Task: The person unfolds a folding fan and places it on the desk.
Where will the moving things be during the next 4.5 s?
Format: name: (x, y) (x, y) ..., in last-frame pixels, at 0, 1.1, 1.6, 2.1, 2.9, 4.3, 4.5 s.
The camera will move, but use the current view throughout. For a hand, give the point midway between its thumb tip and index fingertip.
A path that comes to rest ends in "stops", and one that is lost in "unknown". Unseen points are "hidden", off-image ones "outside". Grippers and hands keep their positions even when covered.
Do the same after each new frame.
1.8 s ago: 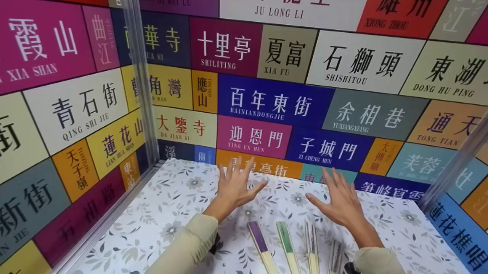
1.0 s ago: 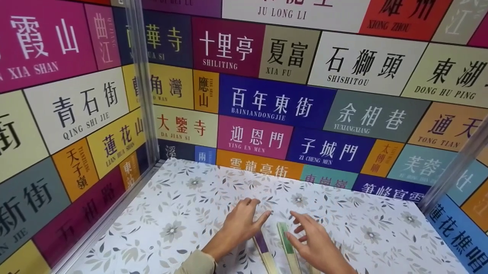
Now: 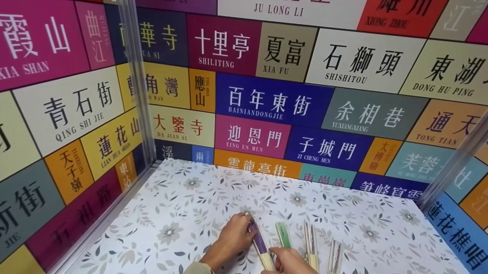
purple folding fan: (263, 252) (270, 217) (282, 209) (284, 211) (286, 209) (289, 205) (290, 205)
left hand: (259, 224) (272, 198) (283, 204) stops
right hand: (271, 257) (277, 226) (287, 217) (290, 217) (294, 217) (298, 215) (299, 215)

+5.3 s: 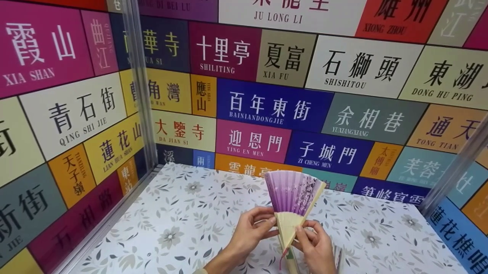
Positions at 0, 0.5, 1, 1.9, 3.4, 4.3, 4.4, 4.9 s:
right hand: (302, 220) (303, 221) (304, 221) (305, 221) (308, 222) (311, 221) stops

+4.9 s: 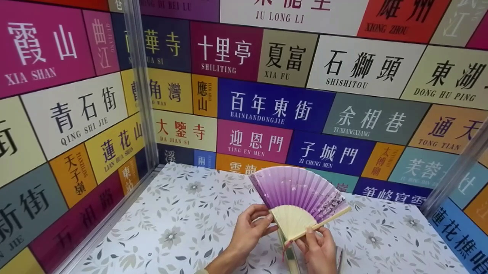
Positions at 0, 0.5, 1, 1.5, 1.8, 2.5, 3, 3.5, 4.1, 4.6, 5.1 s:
purple folding fan: (296, 202) (295, 201) (296, 200) (295, 199) (294, 198) (292, 196) (291, 193) (290, 194) (288, 194) (275, 188) (244, 179)
left hand: (277, 208) (276, 208) (276, 208) (274, 207) (273, 206) (269, 204) (267, 204) (271, 207) (280, 216) (270, 210) (242, 197)
right hand: (313, 222) (316, 221) (317, 222) (317, 222) (317, 222) (316, 221) (315, 222) (318, 222) (314, 224) (296, 232) (293, 253)

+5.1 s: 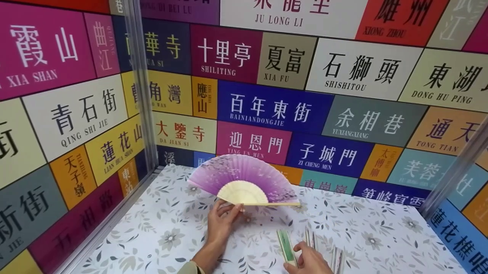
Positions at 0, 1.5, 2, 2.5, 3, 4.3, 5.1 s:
purple folding fan: (244, 180) (221, 187) stops
green folding fan: (289, 255) (282, 253) (284, 230) (289, 215) (289, 214) (289, 214) (291, 211)
left hand: (241, 199) (218, 196) (251, 201) (289, 217) (288, 215) stops
right hand: (293, 254) (290, 253) (290, 232) (294, 222) (293, 225) stops

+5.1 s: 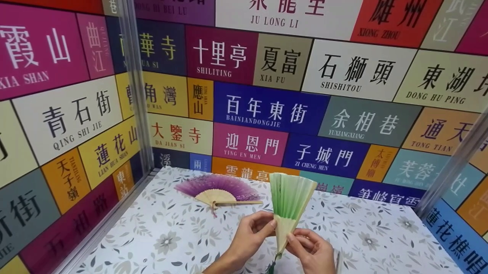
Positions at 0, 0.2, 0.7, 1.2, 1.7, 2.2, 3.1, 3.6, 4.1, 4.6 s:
green folding fan: (288, 213) (289, 212) (290, 211) (291, 209) (293, 208) (294, 207) (294, 205) stops
left hand: (283, 216) (282, 216) (281, 215) (280, 215) (278, 214) (277, 212) (276, 210) (275, 210) (274, 210) (279, 214)
right hand: (293, 227) (295, 228) (296, 227) (297, 227) (300, 227) (302, 226) (305, 224) (306, 224) (309, 225) (311, 225)

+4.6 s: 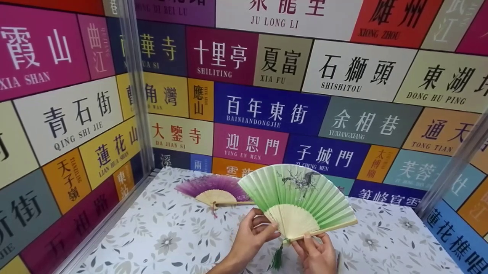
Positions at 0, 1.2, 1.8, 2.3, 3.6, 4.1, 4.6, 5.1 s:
white patterned folding fan: hidden hidden hidden hidden hidden hidden (286, 255) (295, 224)
left hand: (279, 214) (284, 219) (282, 219) (280, 221) (283, 208) (280, 207) (278, 208) (289, 211)

